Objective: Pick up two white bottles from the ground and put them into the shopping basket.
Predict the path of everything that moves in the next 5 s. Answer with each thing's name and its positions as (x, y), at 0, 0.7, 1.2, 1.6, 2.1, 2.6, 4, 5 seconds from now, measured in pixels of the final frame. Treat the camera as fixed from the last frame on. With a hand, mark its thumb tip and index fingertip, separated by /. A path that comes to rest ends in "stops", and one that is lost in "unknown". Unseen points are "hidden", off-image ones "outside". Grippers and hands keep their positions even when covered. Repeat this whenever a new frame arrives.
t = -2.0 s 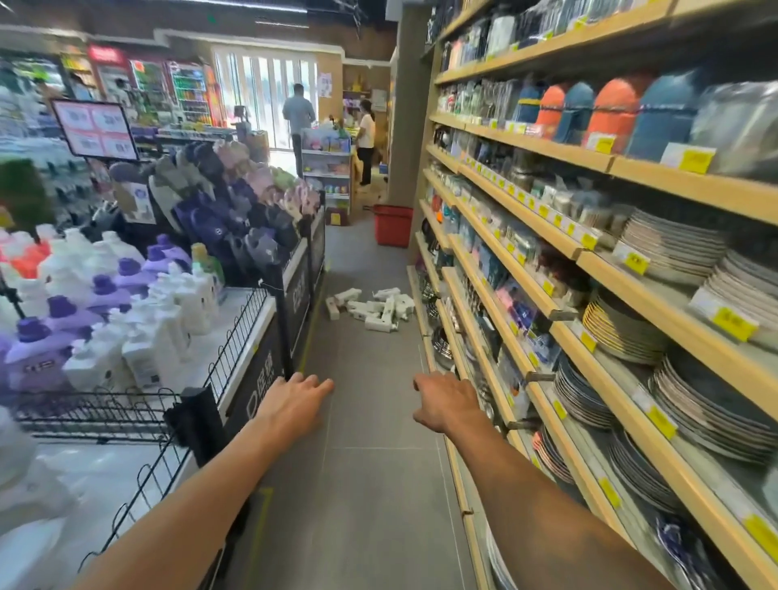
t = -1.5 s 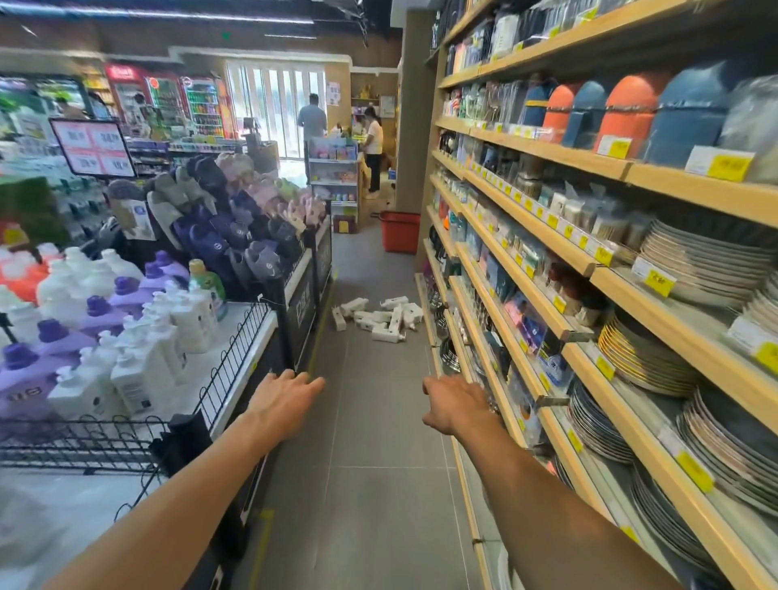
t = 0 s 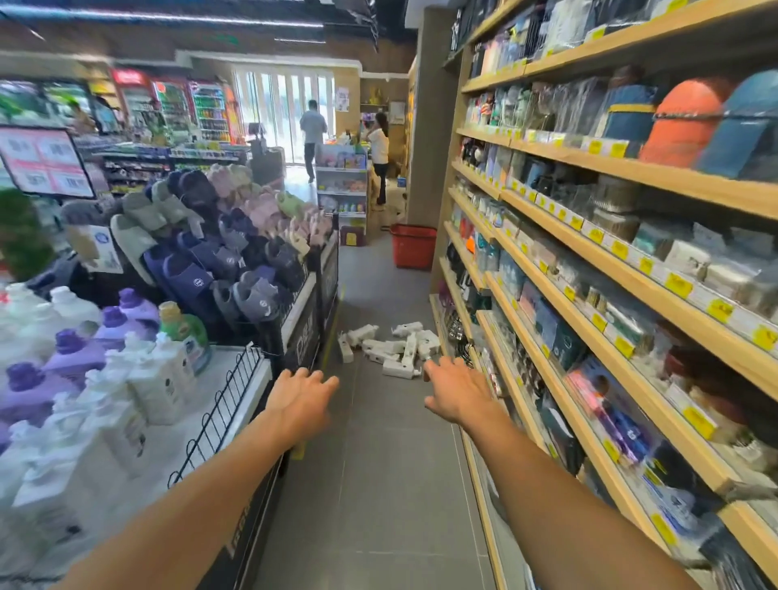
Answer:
left hand: (322, 406)/(332, 379) (331, 345)/(336, 327) (354, 317)/(359, 308) (360, 303)/(365, 295) (362, 282)/(367, 275) (368, 264)/(372, 258) (371, 245)/(373, 242) (374, 231)/(374, 229)
right hand: (428, 394)/(430, 374) (405, 343)/(409, 327) (418, 318)/(420, 306) (423, 298)/(426, 290) (407, 282)/(409, 276) (404, 264)/(403, 259) (406, 245)/(407, 242) (405, 234)/(406, 232)

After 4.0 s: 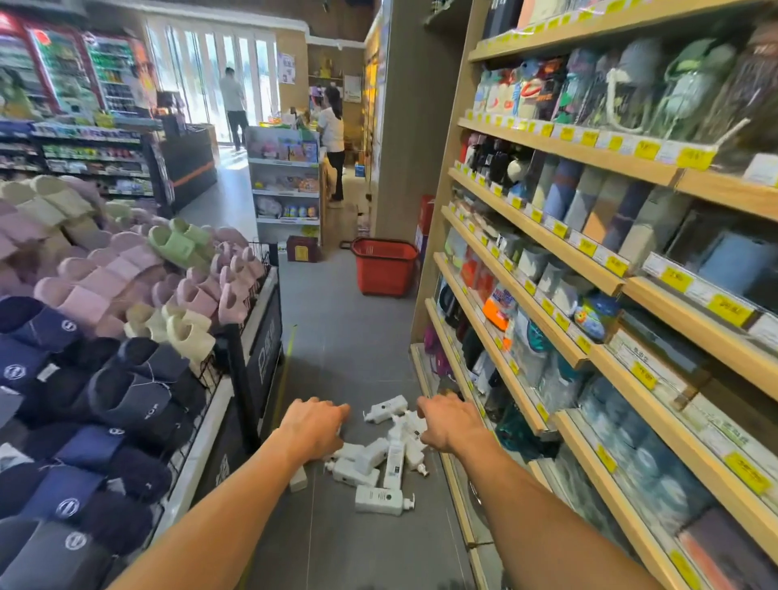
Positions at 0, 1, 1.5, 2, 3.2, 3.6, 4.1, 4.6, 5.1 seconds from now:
white pump bottle: (372, 454) (372, 454) (372, 454) (372, 454) (374, 452) (368, 451) (353, 375) (324, 322) (295, 344)
white pump bottle: (394, 462) (394, 462) (394, 462) (394, 462) (394, 458) (398, 445) (401, 383) (375, 332) (349, 323)
left hand: (338, 434)/(340, 414) (338, 345)/(339, 334) (343, 327)/(345, 318) (358, 308)/(360, 300) (379, 457)/(374, 443) (376, 449)/(366, 436) (365, 372)/(354, 359) (341, 316)/(323, 305) (309, 327)/(282, 326)
right hand: (427, 430)/(424, 411) (403, 346)/(405, 335) (398, 332)/(402, 324) (411, 318)/(413, 311) (384, 464)/(398, 462) (387, 451)/(403, 449) (389, 386)/(406, 385) (361, 332)/(379, 333) (341, 329)/(351, 322)

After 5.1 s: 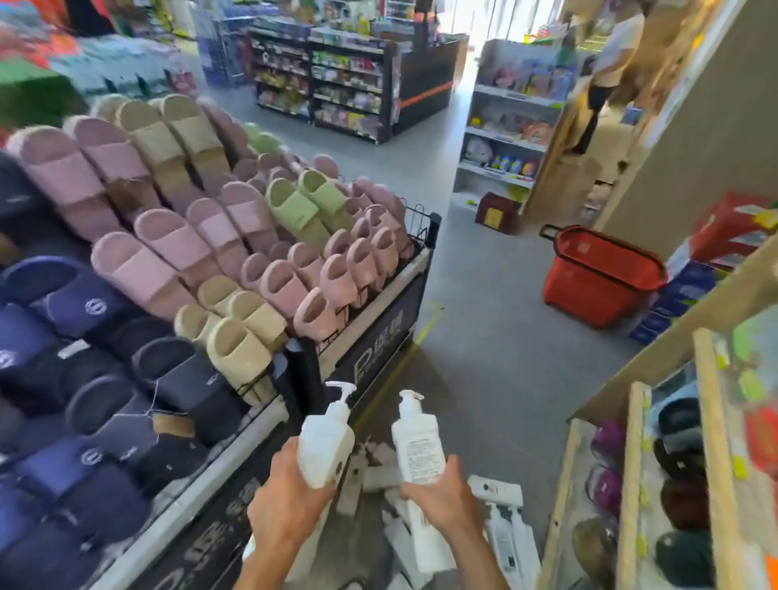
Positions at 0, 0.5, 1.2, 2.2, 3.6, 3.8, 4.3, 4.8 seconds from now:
white pump bottle: (309, 480) outside outside hidden hidden hidden hidden hidden
white pump bottle: (423, 484) (276, 571) outside hidden hidden hidden hidden hidden
left hand: (334, 474)/(302, 439) outside outside unknown
right hand: (401, 493)/(433, 473) outside/(289, 545) outside unknown

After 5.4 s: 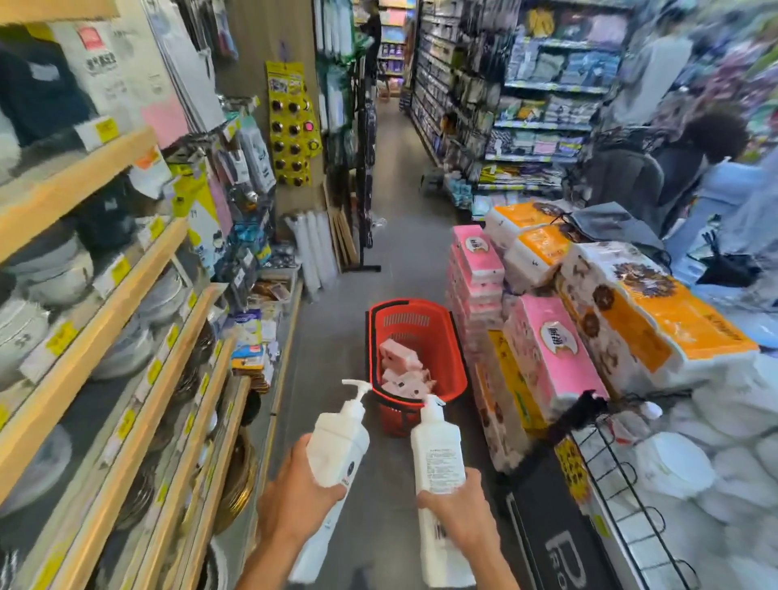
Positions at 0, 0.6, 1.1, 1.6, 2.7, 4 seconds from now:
white pump bottle: (328, 487) (344, 369) (355, 327) (365, 287) (399, 316) (405, 365)
white pump bottle: (442, 496) (427, 373) (427, 327) (422, 294) (427, 326) (423, 362)
left hand: (348, 487)/(317, 441) (359, 362)/(335, 334) (369, 319)/(346, 295) (376, 282)/(357, 262) (411, 305)/(397, 294) (410, 355)/(411, 347)
right hand: (416, 505)/(453, 482) (409, 381)/(436, 369) (411, 332)/(435, 325) (405, 302)/(431, 298) (413, 325)/(427, 338) (417, 362)/(426, 367)

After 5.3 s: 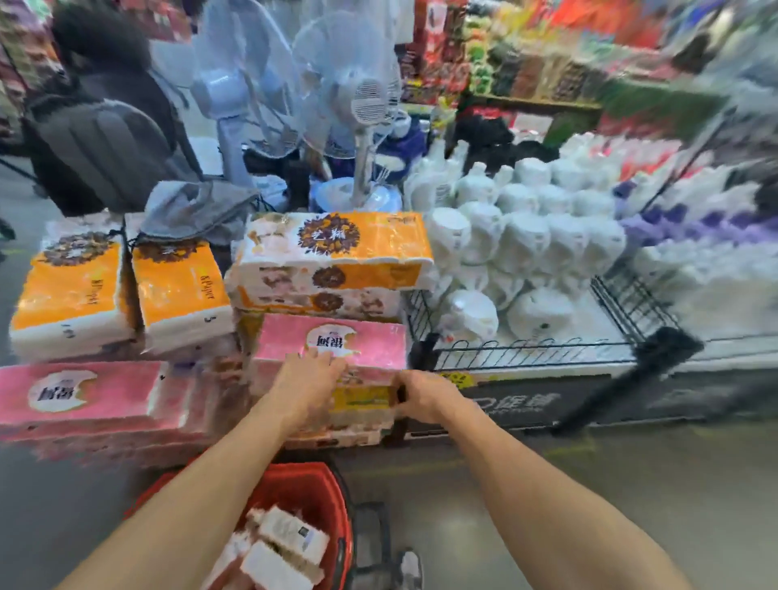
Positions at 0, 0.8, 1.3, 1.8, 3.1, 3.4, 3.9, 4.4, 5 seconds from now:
left hand: (330, 390)/(341, 363) (725, 428)/(738, 412) outside outside outside outside outside outside outside
right hand: (386, 409)/(395, 390) outside outside outside outside outside outside outside outside

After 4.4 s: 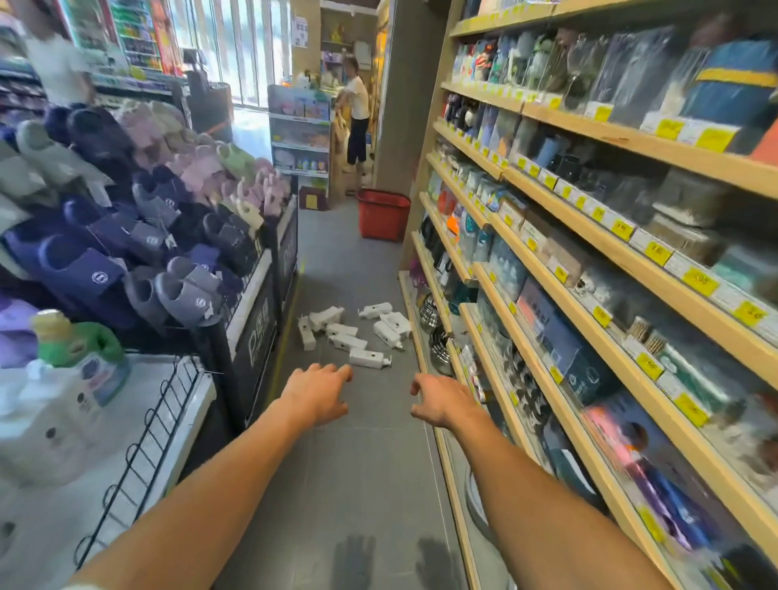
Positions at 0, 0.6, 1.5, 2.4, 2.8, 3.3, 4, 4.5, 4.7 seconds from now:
left hand: (346, 403)/(348, 374) (338, 338)/(338, 317) (325, 283)/(328, 269) (343, 245)/(342, 239) (343, 235)/(343, 231) (340, 230)/(340, 226) (350, 248)/(350, 247) (349, 297)/(350, 297) (348, 319)/(349, 318)
right hand: (413, 408)/(415, 390) (396, 344)/(399, 332) (366, 294)/(368, 286) (380, 251)/(381, 246) (375, 244)/(377, 239) (370, 239)/(372, 235) (379, 259)/(381, 258) (370, 307)/(374, 307) (368, 329)/(372, 328)

